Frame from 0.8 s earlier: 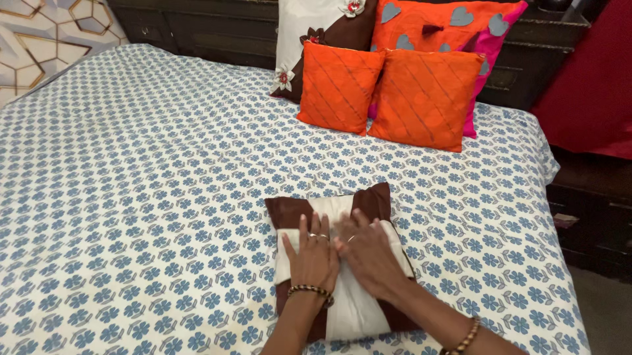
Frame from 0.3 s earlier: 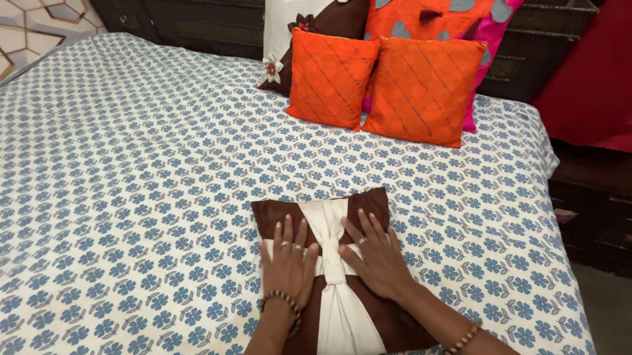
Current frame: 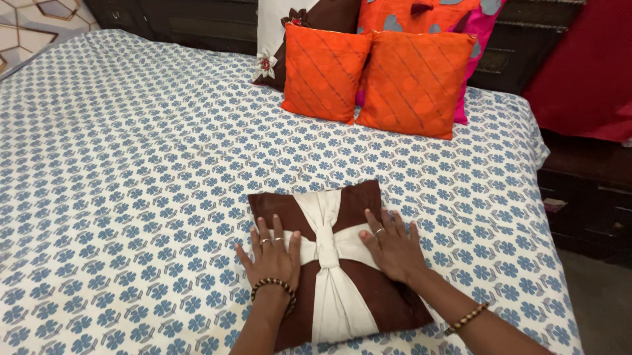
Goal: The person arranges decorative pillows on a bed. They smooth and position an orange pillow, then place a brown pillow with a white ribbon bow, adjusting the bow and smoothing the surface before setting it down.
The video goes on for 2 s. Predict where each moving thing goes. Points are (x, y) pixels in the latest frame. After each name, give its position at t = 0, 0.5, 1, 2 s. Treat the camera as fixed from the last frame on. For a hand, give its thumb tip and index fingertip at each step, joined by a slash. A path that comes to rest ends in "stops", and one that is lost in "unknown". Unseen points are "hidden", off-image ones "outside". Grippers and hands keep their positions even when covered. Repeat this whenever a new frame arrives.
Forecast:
brown pillow with white bow: (329, 256) (333, 257) (336, 261) (341, 250)
left hand: (296, 236)/(274, 217) (331, 291)/(319, 255) (330, 304)/(300, 262) (328, 225)/(295, 205)
right hand: (363, 235)/(371, 211) (336, 303)/(334, 262) (353, 314)/(367, 268) (353, 235)/(379, 208)

